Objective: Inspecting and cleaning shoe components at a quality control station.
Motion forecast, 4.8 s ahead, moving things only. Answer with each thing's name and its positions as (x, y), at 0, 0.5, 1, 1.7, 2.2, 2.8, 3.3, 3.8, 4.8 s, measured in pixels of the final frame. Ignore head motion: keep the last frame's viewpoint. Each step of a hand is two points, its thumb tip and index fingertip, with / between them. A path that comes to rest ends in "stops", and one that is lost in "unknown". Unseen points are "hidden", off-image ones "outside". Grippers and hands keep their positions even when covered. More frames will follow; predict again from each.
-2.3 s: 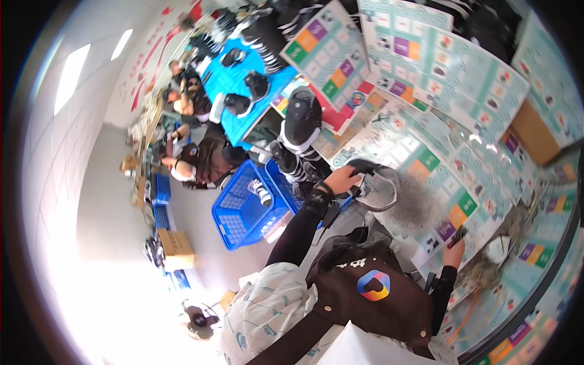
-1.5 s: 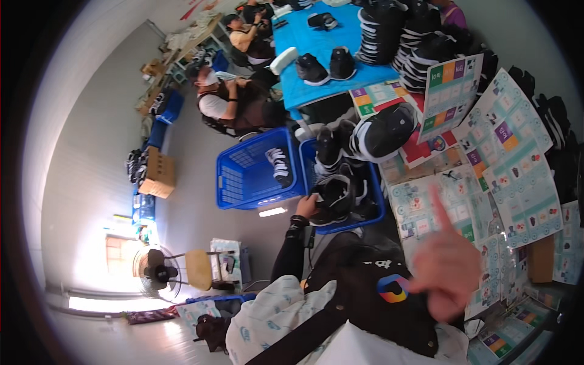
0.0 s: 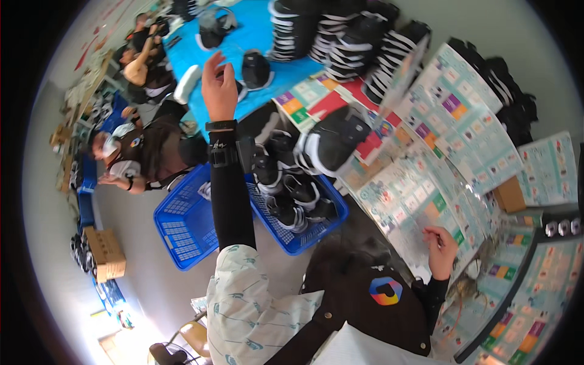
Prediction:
black shoe upper with gray lining: (336, 139) (336, 139) (332, 131) (344, 131) (335, 107) (410, 218) (426, 236) (397, 246) (354, 245)
left hand: (230, 62)/(222, 52) (372, 129)/(374, 115) (353, 124)/(354, 120) (344, 111)/(348, 106) (330, 88)/(329, 79) (384, 229)/(385, 217) (422, 248)/(424, 222) (379, 243)/(389, 227) (340, 242)/(342, 230)
right hand: (433, 232)/(428, 227) (434, 241)/(431, 238) (435, 240)/(430, 237) (431, 231)/(426, 228) (431, 229)/(425, 227) (425, 201)/(416, 197) (450, 229)/(455, 216) (422, 242)/(426, 226) (380, 236)/(383, 221)

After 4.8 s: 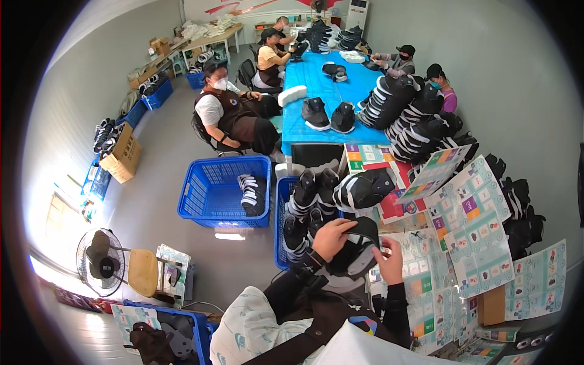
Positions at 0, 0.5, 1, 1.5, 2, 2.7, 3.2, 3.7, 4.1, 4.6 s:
black shoe upper with gray lining: (353, 248) (366, 249) (363, 257) (365, 255) (387, 255) (418, 282) (418, 279) (399, 286) (404, 279) (404, 280)
red-handled spray gun with hoses: hidden hidden hidden hidden hidden hidden (412, 339) (412, 339) (414, 339) (422, 315)
left hand: (348, 232)/(355, 220) (359, 236)/(363, 230) (358, 233)/(356, 231) (370, 222)/(365, 224) (383, 220)/(392, 232) (391, 207)/(392, 184) (407, 262)/(401, 275) (403, 267)/(400, 271) (409, 259)/(406, 261) (411, 266)/(404, 260)
right hand: (376, 248)/(384, 238) (391, 256)/(395, 249) (392, 252)/(393, 251) (385, 250)/(394, 233) (416, 261)/(423, 259) (406, 302)/(408, 296) (398, 297)/(394, 294) (395, 330)/(405, 331) (404, 342)/(411, 342) (413, 318)/(414, 314)

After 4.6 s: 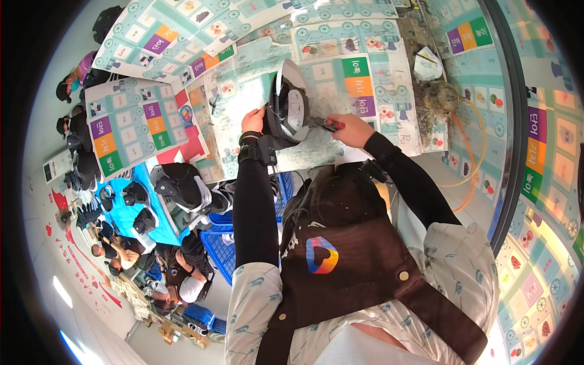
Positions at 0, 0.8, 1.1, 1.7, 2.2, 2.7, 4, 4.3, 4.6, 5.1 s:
black shoe upper with gray lining: (287, 106) (291, 105) (289, 106) (287, 107) (281, 110) (289, 107) (289, 117) (288, 118) (291, 119) (284, 122)
red-handled spray gun with hoses: (328, 124) (331, 108) (332, 110) (332, 116) (324, 121) (336, 126) (325, 136) (326, 135) (328, 134) (331, 139)
left hand: (264, 104)/(261, 107) (262, 103)/(262, 109) (262, 106)/(261, 109) (260, 107)/(266, 107) (258, 115)/(262, 113) (262, 114)/(267, 110) (263, 113)/(266, 108) (263, 114)/(265, 114) (266, 115)/(273, 111) (259, 115)/(258, 119)
right hand: (335, 129)/(329, 121) (335, 114)/(332, 109) (336, 116)/(334, 109) (338, 121)/(335, 113) (330, 127)/(326, 117) (343, 132)/(339, 123) (333, 139)/(326, 133) (333, 138)/(327, 131) (333, 137)/(330, 132) (336, 141)/(332, 135)

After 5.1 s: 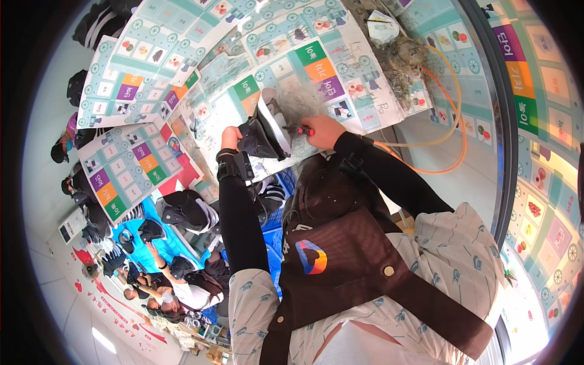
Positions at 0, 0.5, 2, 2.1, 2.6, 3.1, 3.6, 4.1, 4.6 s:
black shoe upper with gray lining: (265, 128) (266, 137) (268, 137) (267, 138) (267, 140) (267, 141) stops

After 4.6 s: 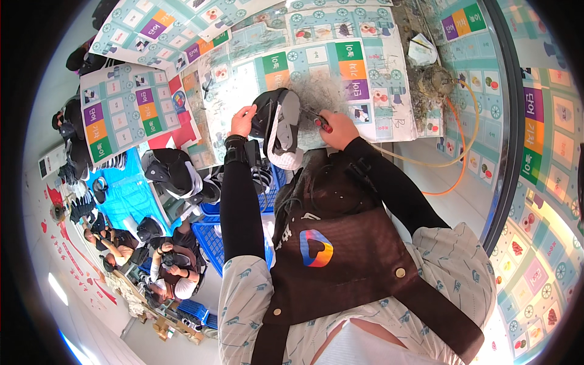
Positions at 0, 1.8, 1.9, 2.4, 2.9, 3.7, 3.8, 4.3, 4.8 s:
black shoe upper with gray lining: (277, 126) (277, 114) (278, 114) (278, 114) (279, 114) (279, 114) (279, 115) (283, 113) (245, 100)
red-handled spray gun with hoses: (320, 120) (311, 106) (308, 111) (310, 111) (312, 112) (319, 103) (319, 101) (323, 121) (358, 95)
left hand: (255, 103)/(256, 107) (247, 102)/(249, 104) (248, 102)/(249, 105) (248, 103)/(247, 104) (249, 104)/(246, 103) (250, 103)/(248, 103) (250, 103)/(248, 104) (247, 101)/(252, 110) (236, 102)/(234, 98)
right hand: (323, 126)/(324, 120) (317, 112)/(314, 107) (316, 113)/(313, 109) (318, 112)/(316, 109) (319, 114)/(318, 108) (323, 111)/(321, 105) (323, 107)/(321, 102) (327, 124)/(325, 121) (362, 110)/(354, 101)

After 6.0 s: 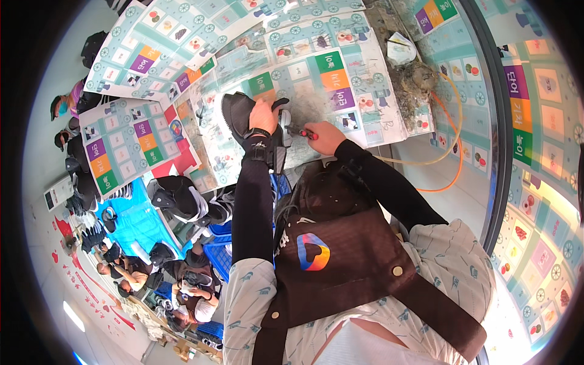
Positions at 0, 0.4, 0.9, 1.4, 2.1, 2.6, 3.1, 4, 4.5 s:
black shoe upper with gray lining: (254, 125) (253, 127) (252, 127) (234, 115) (246, 112) (251, 126) (255, 135) stops
red-handled spray gun with hoses: (305, 133) (306, 131) (307, 132) (311, 125) (312, 117) (312, 119) (309, 127) (299, 135) (307, 132)
left hand: (277, 104)/(275, 98) (278, 105)/(275, 99) (279, 106)/(275, 104) (256, 106)/(257, 97) (279, 106)/(276, 99) (272, 136)/(268, 128) (276, 150)/(272, 142) (278, 161)/(272, 153) (278, 157)/(273, 149)
right hand: (311, 136)/(308, 133) (311, 136)/(309, 130) (312, 136)/(309, 132) (314, 135)/(313, 128) (319, 121)/(316, 116) (318, 125)/(314, 118) (316, 135)/(317, 131) (312, 141)/(315, 138) (319, 138)/(324, 136)

